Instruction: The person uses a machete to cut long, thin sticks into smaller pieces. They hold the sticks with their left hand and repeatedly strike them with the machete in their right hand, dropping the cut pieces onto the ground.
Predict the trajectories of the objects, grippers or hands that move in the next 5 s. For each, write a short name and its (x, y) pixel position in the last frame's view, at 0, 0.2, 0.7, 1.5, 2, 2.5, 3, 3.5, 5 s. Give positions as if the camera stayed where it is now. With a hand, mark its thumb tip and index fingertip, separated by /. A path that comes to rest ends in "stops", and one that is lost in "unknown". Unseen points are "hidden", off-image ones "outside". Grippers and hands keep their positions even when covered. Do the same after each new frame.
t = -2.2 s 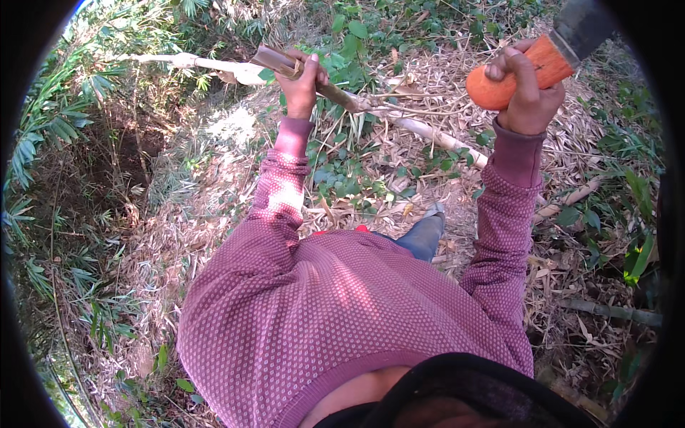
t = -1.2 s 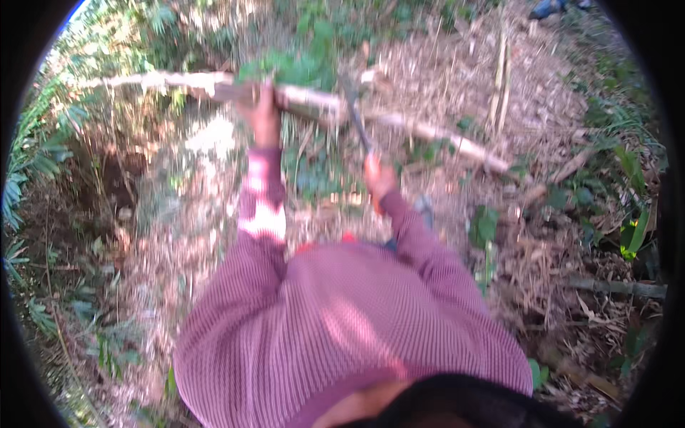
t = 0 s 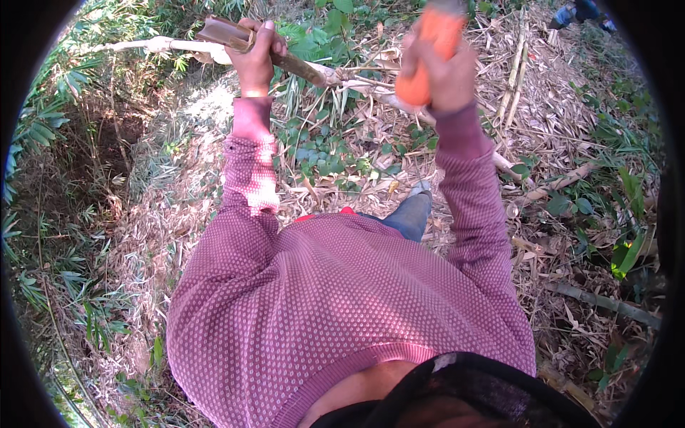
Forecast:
machete with orange handle: (444, 16) (459, 34) (360, 108) (428, 114) (379, 112) (404, 146) (424, 150) (558, 89) (412, 152)
short thick bamboo piece: (273, 53) (276, 54) (267, 61) (215, 43) (326, 121) (379, 151) (367, 165) (349, 158) (335, 171)
left hand: (270, 27)/(262, 36) (272, 24)/(265, 32) (248, 33)/(245, 40) (190, 45)/(193, 45) (334, 124)/(325, 112) (366, 156)/(372, 144) (366, 184)/(364, 184) (348, 177)/(347, 179) (334, 191)/(326, 189)
right hand: (412, 63)/(412, 58) (395, 72)/(395, 66) (366, 155)/(368, 151) (400, 158)/(404, 155) (360, 151)/(362, 151) (371, 173)/(377, 170) (400, 182)/(407, 181) (505, 85)/(511, 83) (400, 175)/(406, 172)

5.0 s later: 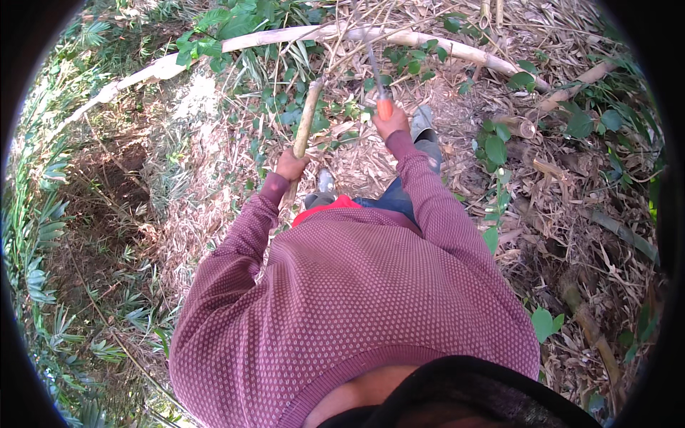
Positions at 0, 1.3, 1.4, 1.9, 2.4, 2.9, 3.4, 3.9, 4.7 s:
machete with orange handle: (379, 86) (398, 121) (385, 126) (379, 115) (495, 79) (403, 68) (367, 54) (394, 99) (432, 119)
short thick bamboo piece: (303, 137) (303, 151) (301, 156) (299, 164) (301, 153) (295, 170) (264, 171) (229, 169) (353, 88)
left hand: (308, 159)/(301, 158) (299, 174)/(299, 173) (299, 174)/(299, 174) (294, 180)/(297, 180) (294, 188)/(295, 184) (284, 212)/(286, 208) (270, 222)/(271, 214) (247, 201)/(245, 192) (357, 107)/(350, 105)
right hand: (373, 117)/(381, 110) (383, 151)/(386, 149) (377, 158)/(380, 155) (366, 140)/(367, 142) (450, 98)/(452, 87) (403, 68)/(389, 63) (353, 46)/(347, 47) (370, 96)/(359, 105) (413, 152)/(419, 147)

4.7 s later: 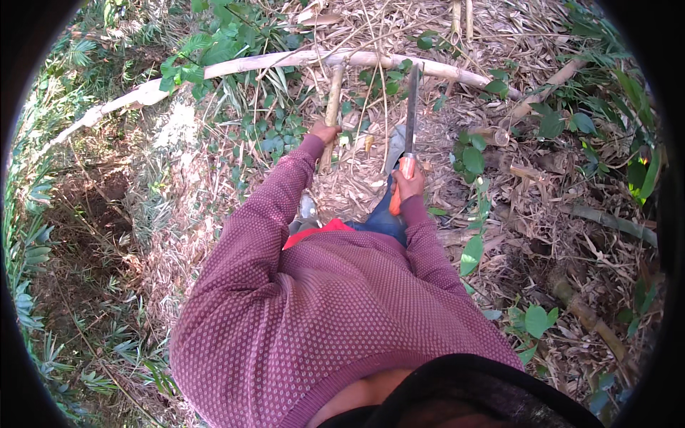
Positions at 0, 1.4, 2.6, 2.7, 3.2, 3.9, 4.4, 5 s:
machete with orange handle: (410, 137) (434, 53) (406, 77) (407, 76) (403, 76) (426, 104) (371, 140) (356, 136)
short thick bamboo piece: (332, 112) (384, 108) (380, 112) (380, 116) (377, 106) (339, 143) (284, 196) (248, 230)
left hand: (337, 131)/(329, 129) (389, 130)/(385, 132) (379, 136)/(377, 132) (379, 136)/(377, 132) (377, 130)/(372, 130) (350, 162)/(344, 160) (286, 192)/(290, 200) (259, 231)/(258, 232)
right hand: (393, 171)/(400, 166) (427, 72)/(431, 68) (405, 93)/(409, 91) (408, 92)/(411, 91) (407, 91)/(410, 86) (412, 126)/(413, 121) (373, 167)/(374, 167) (362, 167)/(364, 169)

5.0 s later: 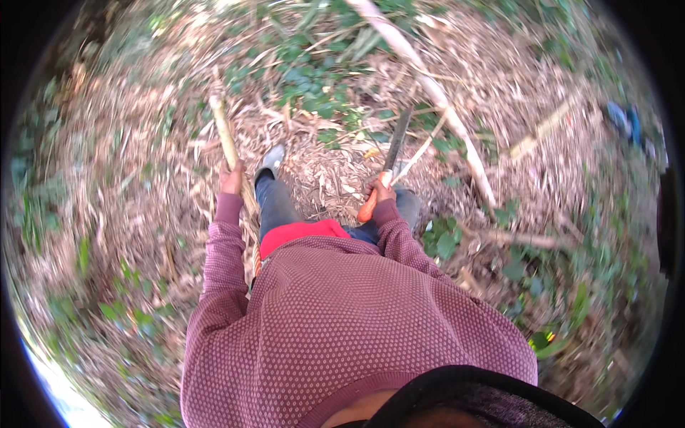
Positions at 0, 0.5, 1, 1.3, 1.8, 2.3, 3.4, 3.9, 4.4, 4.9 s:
machete with orange handle: (393, 155) (435, 206) (429, 218) (431, 233) (436, 239) (423, 241) (296, 292) (327, 361) (391, 321) (529, 387)
short thick bamboo piece: (229, 148) (410, 140) (426, 204) (430, 219) (432, 227) (421, 225) (300, 279) (333, 352) hidden hidden
thin bamboo stick: (426, 144) (426, 144) (426, 144) (426, 144) (432, 129) (424, 92) (450, 118) (553, 160) (627, 92) (481, 15)
left hand: (242, 159)/(236, 157) (406, 157)/(401, 139) (412, 208)/(413, 201) (399, 157)/(398, 144) (405, 161)/(401, 159) (378, 95)/(376, 92) (454, 159)/(459, 153) (548, 204)/(542, 189) unknown
right hand: (374, 182)/(373, 183) (407, 214)/(405, 203) (397, 222)/(396, 216) (403, 244)/(404, 230) (414, 259)/(412, 246) (402, 250)/(398, 241) (269, 289)/(276, 291) (304, 353)/(314, 361) (364, 307)/(369, 309) (531, 371)/(540, 364)

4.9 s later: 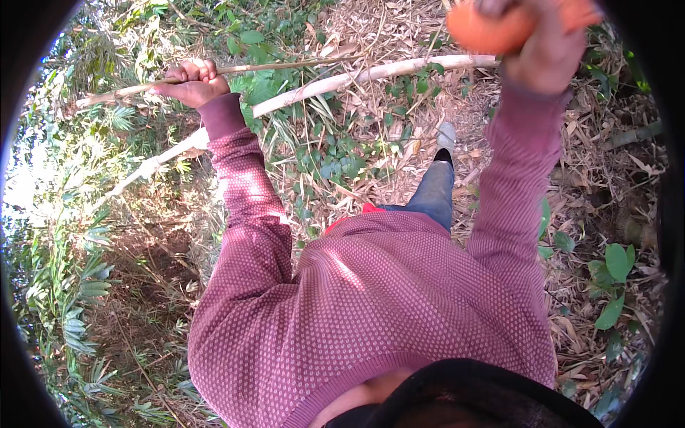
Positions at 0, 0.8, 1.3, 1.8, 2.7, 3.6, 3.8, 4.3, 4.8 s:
machete with orange handle: (562, 16) (437, 143) (480, 147) (475, 139) (464, 149) (426, 109) (401, 118) (373, 19) (406, 102)
thin bamboo stick: (230, 71) (277, 123) (346, 80) (380, 90) (290, 72) (226, 106) (242, 130) (236, 131) (244, 141)
thin bamboo stick: hidden hidden (348, 48) (360, 54) (323, 53) (268, 94) (272, 111) (267, 114) (280, 137)
left hand: (147, 95)/(180, 78) (238, 123)/(249, 119) (354, 75)/(357, 73) (355, 77)/(357, 79) (253, 74)/(246, 79) (181, 110)/(184, 103) (187, 139)/(197, 131) (167, 140)/(196, 132) (168, 127)/(201, 130)
right hand: (512, 9)/outside (437, 181)/(439, 178) (490, 181)/(493, 171) (494, 171)/(493, 167) (467, 187)/(470, 181) (433, 163)/(433, 152) (414, 161)/(414, 150) (362, 57)/(369, 54) (417, 146)/(417, 136)

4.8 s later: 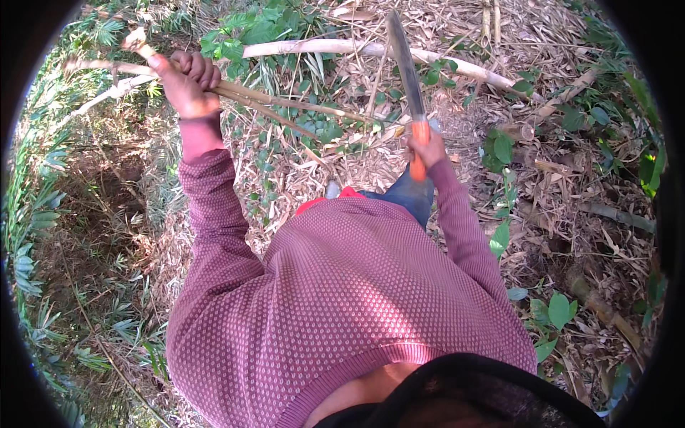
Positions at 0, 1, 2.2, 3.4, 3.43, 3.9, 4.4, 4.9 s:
machete with orange handle: (412, 96) (246, 58) (445, 106) (460, 136) (462, 134) (449, 69) (532, 50) (446, 80)
thin bamboo stick: (230, 94) (210, 165) (259, 103) (383, 63) (385, 62) (415, 71) (283, 115) (299, 78)
thin bamboo stick: (273, 101) (316, 103) (284, 103) (388, 44) (389, 44) (413, 77) (323, 118) (317, 74)
long thin bamboo stick: hidden hidden hidden (383, 34) (384, 33) (443, 62) (476, 31) (369, 65)
left hand: (148, 64)/(185, 72) (186, 150)/(192, 133) (234, 66)/(238, 75) (391, 46)/(387, 44) (394, 44)/(390, 43) (446, 36)/(443, 36) (232, 95)/(239, 97) (240, 73)/(246, 65)
right hand: (407, 143)/(409, 133) (254, 101)/(258, 91) (429, 126)/(433, 126) (447, 158)/(448, 157) (447, 155)/(447, 155) (429, 80)/(433, 79) (518, 31)/(509, 35) (438, 59)/(430, 64)

